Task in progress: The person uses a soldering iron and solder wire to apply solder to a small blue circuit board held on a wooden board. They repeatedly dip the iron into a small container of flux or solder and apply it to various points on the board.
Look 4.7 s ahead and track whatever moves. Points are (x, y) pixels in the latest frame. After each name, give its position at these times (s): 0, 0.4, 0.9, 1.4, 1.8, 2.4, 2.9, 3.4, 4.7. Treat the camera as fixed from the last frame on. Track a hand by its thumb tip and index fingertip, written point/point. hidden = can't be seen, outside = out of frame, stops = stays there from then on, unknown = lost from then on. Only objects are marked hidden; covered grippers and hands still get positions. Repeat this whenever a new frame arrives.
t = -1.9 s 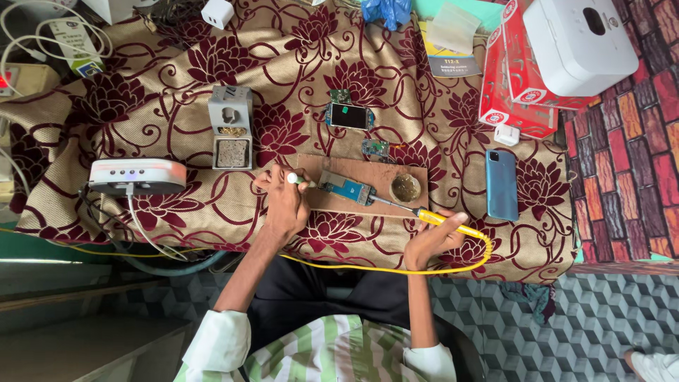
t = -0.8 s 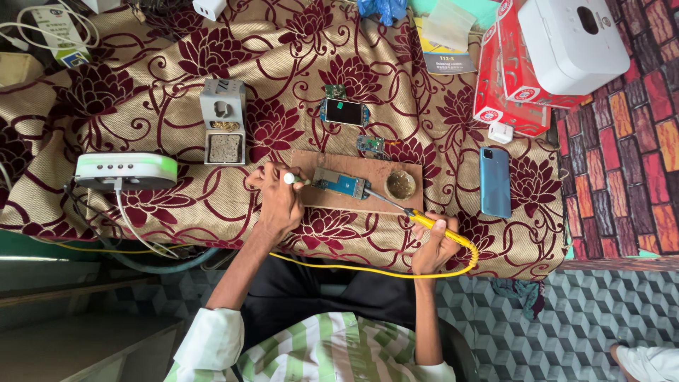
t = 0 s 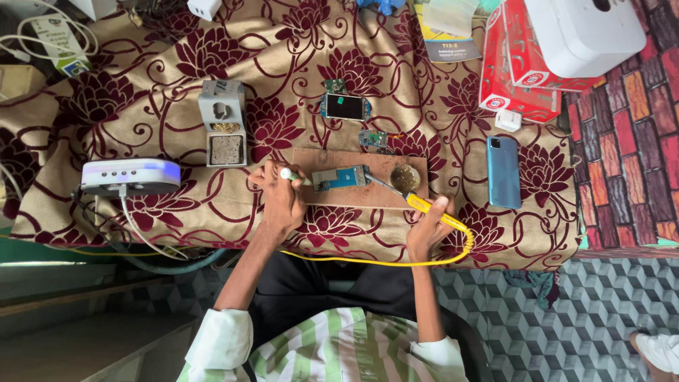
yellow soldering iron: (417, 203) (417, 207) (418, 208) (419, 210) (441, 216) (444, 227) (446, 235) (440, 239) (446, 273)
green screwdriver with white cap: (294, 176) (296, 184) (295, 178) (300, 182) (293, 181) (289, 176) (299, 177) (310, 179) (341, 173)
left hand: (295, 178)/(299, 179) (299, 181)/(301, 181) (295, 185)/(299, 180) (302, 184)/(303, 179) (295, 182)/(298, 180) (293, 181)/(294, 179) (301, 177)/(303, 175) (310, 183)/(315, 179) (338, 181)/(347, 168)
right hand: (443, 198)/(428, 204) (444, 201)/(429, 209) (443, 204)/(426, 213) (441, 211)/(429, 214) (468, 225)/(454, 216) (466, 246)/(458, 229) (472, 254)/(458, 234) (466, 266)/(449, 236) (474, 301)/(452, 268)

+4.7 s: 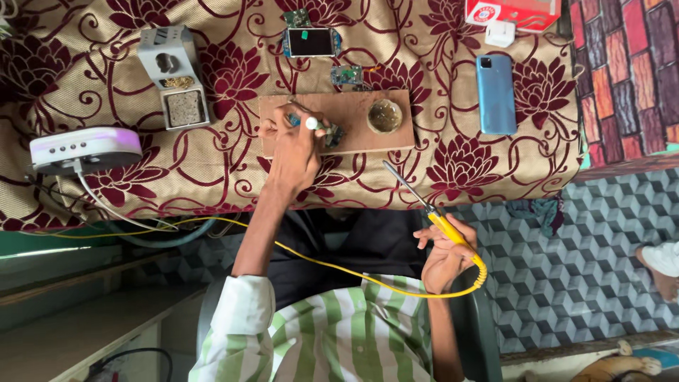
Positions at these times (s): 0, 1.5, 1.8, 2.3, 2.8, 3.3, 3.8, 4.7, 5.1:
yellow soldering iron: (441, 223) (461, 145) (457, 146) (451, 147) (448, 146) (444, 145) (453, 169) (400, 152) (396, 148)
green screwdriver with white cap: (318, 126) (294, 130) (295, 132) (297, 126) (296, 128) (296, 127) (300, 129) stops
left hand: (316, 136)/(324, 120) (292, 139)/(298, 128) (295, 139)/(300, 131) (296, 136)/(302, 127) (298, 138)/(298, 132) (296, 138)/(299, 132) (299, 134)/(300, 133) (301, 139)/(300, 130) (301, 141)/(300, 126)
right hand: (472, 249)/(449, 216) (495, 151)/(467, 142) (489, 155)/(467, 146) (483, 152)/(463, 145) (476, 149)/(459, 143) (472, 149)/(456, 143) (490, 171)/(464, 169) (429, 143)/(414, 148) (422, 136)/(408, 143)

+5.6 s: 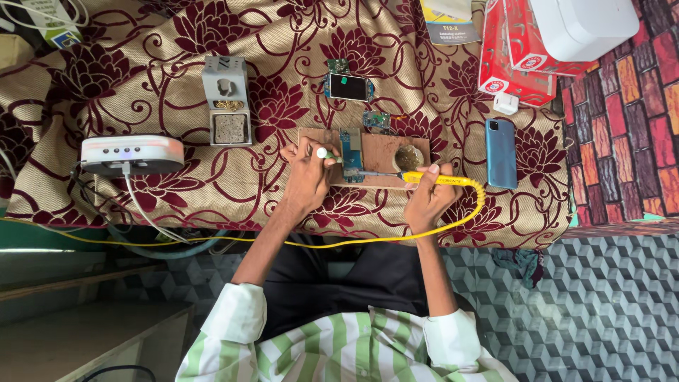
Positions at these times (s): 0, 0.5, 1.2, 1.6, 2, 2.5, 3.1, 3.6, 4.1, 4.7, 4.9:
yellow soldering iron: (413, 177) (408, 169) (395, 155) (392, 157) (394, 151) (393, 151) (387, 151) (378, 152) (373, 138) (378, 139) (384, 133)
left hand: (328, 165)/(332, 155) (330, 168)/(336, 154) (320, 148)/(324, 145) (314, 160)/(317, 154) (293, 173)/(318, 166) (298, 178)/(313, 161) (396, 147)/(399, 131) (407, 163)/(376, 148) (396, 142)/(373, 142) (393, 144)/(391, 127) (390, 144)/(389, 125)
right hand: (434, 164)/(421, 174) (428, 153)/(419, 167) (395, 147)/(404, 154) (386, 145)/(403, 156) (389, 141)/(401, 148) (382, 144)/(398, 156) (372, 156)/(387, 162) (364, 167)/(374, 151) (358, 161)/(382, 143) (373, 165)/(384, 148) (377, 161)/(389, 143)

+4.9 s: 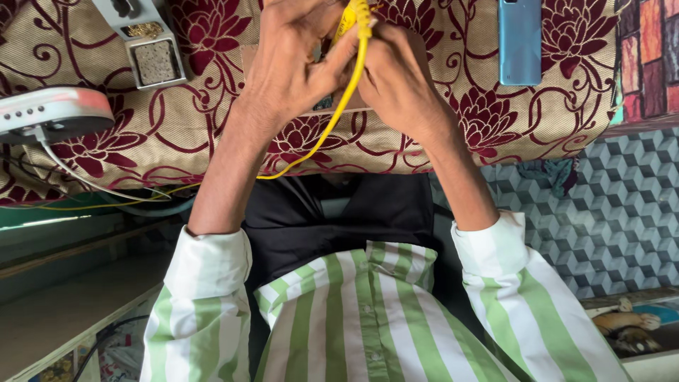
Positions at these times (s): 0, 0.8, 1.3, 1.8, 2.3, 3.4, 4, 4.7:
yellow soldering iron: (346, 27) (338, 33) (416, 96) (458, 126) (458, 139) (463, 156) (474, 142) (462, 143)
green screwdriver with white cap: (282, 74) (282, 74) (282, 74) (282, 74) (298, 48) (318, 72) (288, 45) (273, 39)
long blue circuit board with metal shields: (314, 69) (314, 69) (314, 69) (314, 69) (314, 69) (320, 52) (321, 54) (317, 61)
left hand: (350, 42)/(346, 11) (356, 49)/(330, 34) (297, 84)/outside (286, 119)/(307, 90) (281, 58)/(295, 46) (300, 79)/(310, 71) (272, 61)/(284, 47) (273, 66)/(280, 48)
right hand: (349, 72)/(357, 42) (333, 66)/(345, 59) (439, 99)/(432, 82) (481, 133)/(467, 122) (487, 153)/(475, 135) (490, 170)/(478, 153) (507, 158)/(489, 141) (493, 151)/(477, 140)

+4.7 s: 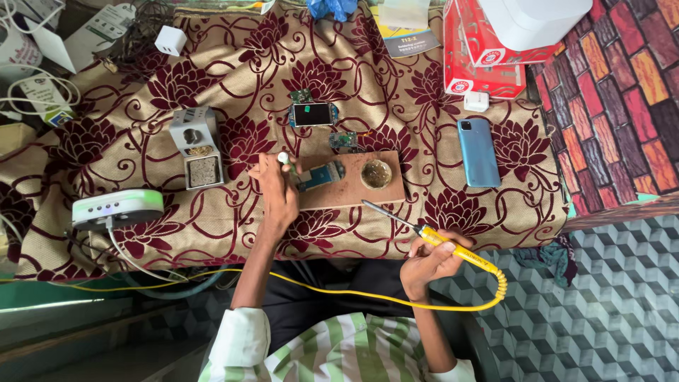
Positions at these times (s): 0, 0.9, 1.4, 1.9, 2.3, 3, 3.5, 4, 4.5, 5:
yellow soldering iron: (430, 236) (437, 236) (433, 236) (433, 233) (431, 233) (432, 229) (432, 229) (427, 232) (427, 228) (418, 191)
green screwdriver with white cap: (287, 164) (316, 147) (283, 158) (275, 161) (280, 163) (310, 151) (311, 163) (280, 184) (289, 184) (275, 185)
long blue circuit board with metal shields: (318, 176) (321, 175) (314, 178) (318, 180) (317, 182) (320, 183) (327, 186) (310, 194) (316, 190) (320, 193)
left hand: (287, 179)/(293, 168) (304, 158)/(316, 146) (270, 165)/(286, 159) (269, 168)/(277, 161) (271, 169)/(282, 162) (295, 162)/(309, 151) (300, 172)/(314, 164) (275, 183)/(286, 182) (284, 186)/(292, 181) (265, 184)/(275, 185)
right hand: (453, 242)/(443, 233) (462, 244)/(450, 235) (459, 242)/(447, 234) (457, 241)/(444, 233) (455, 238)/(442, 230) (453, 234)/(442, 227) (456, 236)/(444, 229) (450, 237)/(439, 230) (452, 235)/(440, 228) (441, 195)/(436, 187)

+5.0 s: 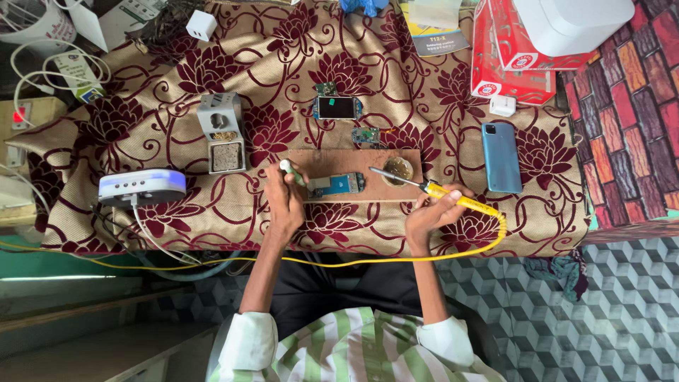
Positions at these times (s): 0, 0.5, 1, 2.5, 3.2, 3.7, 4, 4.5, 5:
yellow soldering iron: (434, 190) (418, 193) (418, 201) (370, 164) (372, 160) (368, 158) (386, 157) (384, 167) (386, 167)
left hand: (285, 172)/(293, 173) (289, 175)/(294, 169) (291, 177)/(297, 175) (296, 182)/(302, 177) (297, 183)/(302, 178) (299, 188)/(302, 178) (300, 185)/(303, 178) stops
right hand: (458, 196)/(453, 187) (441, 198)/(431, 193) (446, 198)/(436, 196) (360, 163)/(367, 164) (363, 172)/(356, 163) (355, 162)/(358, 159) (377, 157)/(375, 159) (382, 164)/(385, 162) (375, 171)/(386, 165)

